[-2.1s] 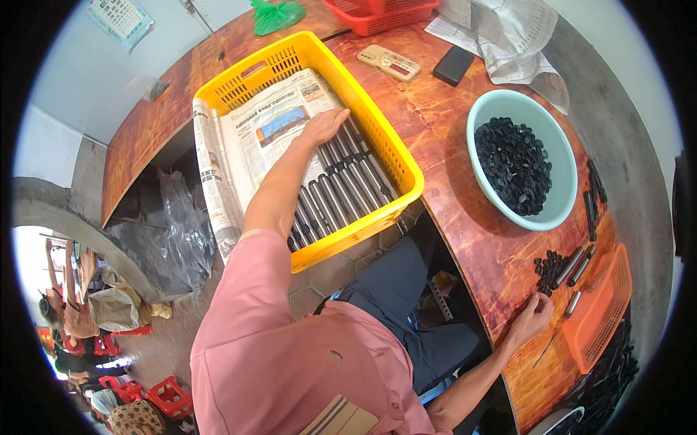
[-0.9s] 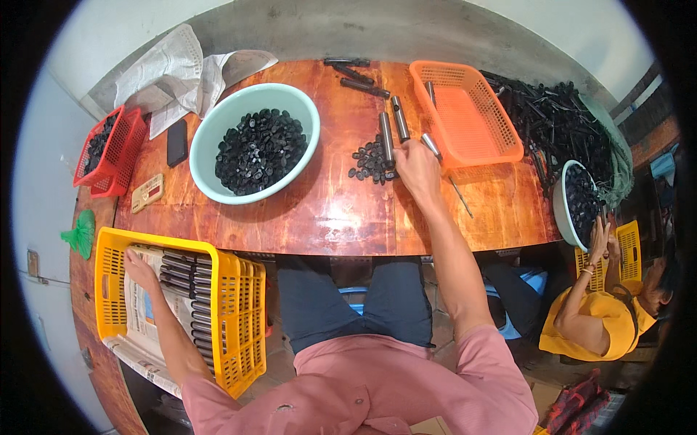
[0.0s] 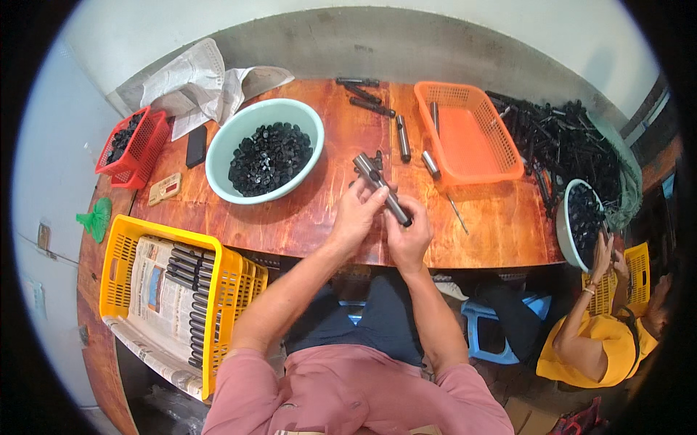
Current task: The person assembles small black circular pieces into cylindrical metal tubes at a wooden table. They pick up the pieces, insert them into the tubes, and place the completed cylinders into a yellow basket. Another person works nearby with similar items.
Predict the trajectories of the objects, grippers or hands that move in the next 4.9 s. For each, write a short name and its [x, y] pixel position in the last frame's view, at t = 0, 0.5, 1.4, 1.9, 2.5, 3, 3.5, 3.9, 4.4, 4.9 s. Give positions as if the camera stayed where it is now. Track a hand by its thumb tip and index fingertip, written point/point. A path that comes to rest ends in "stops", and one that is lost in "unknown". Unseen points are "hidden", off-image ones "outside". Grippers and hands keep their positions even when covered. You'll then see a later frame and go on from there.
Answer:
dark metal tube with side hole: [382, 190] [368, 219] [360, 215] [362, 218] [365, 224] [362, 222] [364, 220] [364, 221] [366, 222] [361, 225]
small black oval piece: hidden hidden hidden hidden [406, 199] [404, 200] [407, 204] [405, 205] [374, 211] hidden
left hand: [384, 187]/[384, 174] [370, 214]/[372, 198] [353, 204]/[363, 199] [358, 207]/[370, 198] [362, 219]/[373, 206] [358, 209]/[372, 203] [361, 211]/[374, 201] [361, 211]/[375, 200] [367, 213]/[379, 199] [355, 210]/[365, 203]
right hand: [388, 210]/[400, 198] [378, 412]/[348, 382] [405, 197]/[406, 186] [406, 196]/[406, 191] [407, 201]/[412, 195] [407, 202]/[411, 197] [407, 208]/[409, 198] [407, 209]/[408, 198] [380, 219]/[378, 204] [365, 222]/[363, 205]

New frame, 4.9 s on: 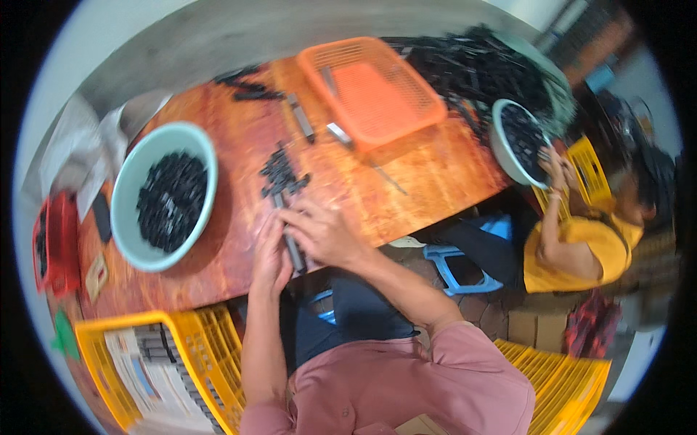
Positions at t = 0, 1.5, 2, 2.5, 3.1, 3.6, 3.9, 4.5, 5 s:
dark metal tube with side hole: [290, 235] [290, 278] [278, 317] [309, 267] [307, 264] [314, 253] [303, 220] [303, 225] [305, 227]
left hand: [276, 219]/[284, 206] [280, 257]/[301, 263] [274, 317]/[289, 304] [308, 271]/[320, 265] [314, 269]/[313, 263] [320, 263]/[314, 247] [303, 236]/[296, 220] [304, 237]/[298, 218] [308, 238]/[301, 223]
right hand: [292, 229]/[282, 213] [284, 248]/[279, 230] [277, 310]/[267, 293] [312, 261]/[305, 232] [318, 255]/[309, 231] [331, 236]/[323, 214] [324, 210]/[314, 202] [324, 220]/[316, 209] [287, 188]/[298, 185]

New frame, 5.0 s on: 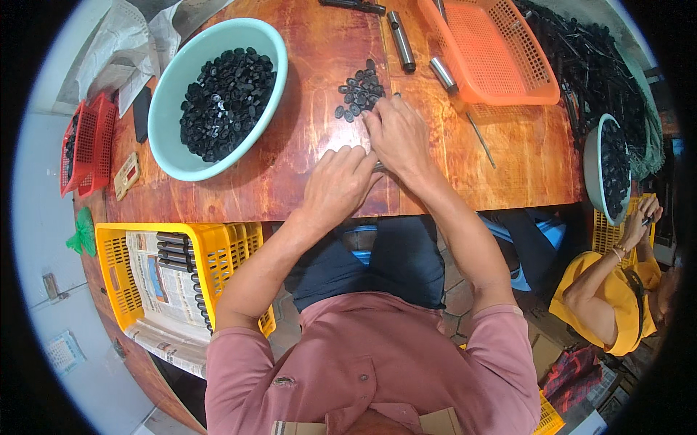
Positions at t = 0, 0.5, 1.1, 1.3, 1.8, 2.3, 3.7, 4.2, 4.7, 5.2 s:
dark metal tube with side hole: [377, 165] [376, 167] [374, 170] [370, 162] [360, 142] [345, 164] [344, 159] [339, 144] [336, 140] [339, 121]
small black oval piece: hidden hidden hidden hidden hidden [375, 159] [393, 143] [392, 140] [403, 137] [402, 136]
left hand: [376, 178]/[374, 160] [377, 186]/[376, 168] [378, 180]/[376, 162] [377, 180]/[375, 163] [370, 147]/[366, 142] [334, 144]/[354, 145] [326, 137]/[349, 136] [323, 128]/[351, 152] [332, 120]/[348, 145] [329, 102]/[344, 125]
right hand: [368, 115]/[380, 115] [368, 123]/[381, 126] [374, 119]/[385, 124] [375, 119]/[385, 122] [399, 102]/[394, 117] [381, 161]/[380, 153] [396, 144]/[395, 133] [398, 147]/[396, 135] [405, 143]/[404, 130] [404, 140]/[404, 127]

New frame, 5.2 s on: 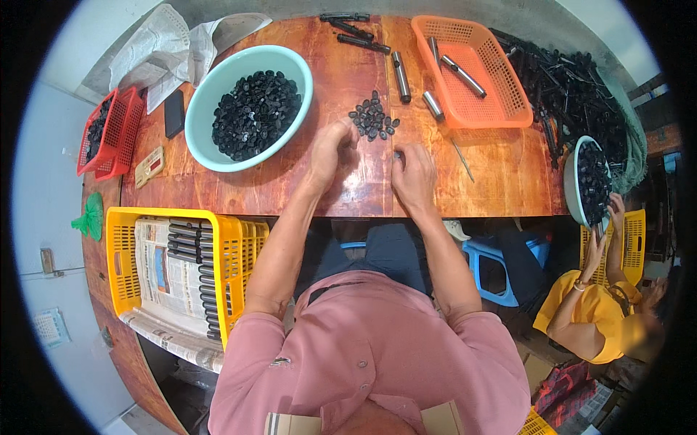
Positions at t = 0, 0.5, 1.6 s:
dark metal tube with side hole: [350, 137] [361, 185] [362, 210]
small black oval piece: [399, 154] [402, 155] [368, 195]
left hand: [344, 122]/[353, 141] [352, 170]/[363, 164] [364, 194]/[378, 185]
right hand: [400, 158]/[400, 147] [403, 159]/[407, 150] [376, 199]/[375, 180]

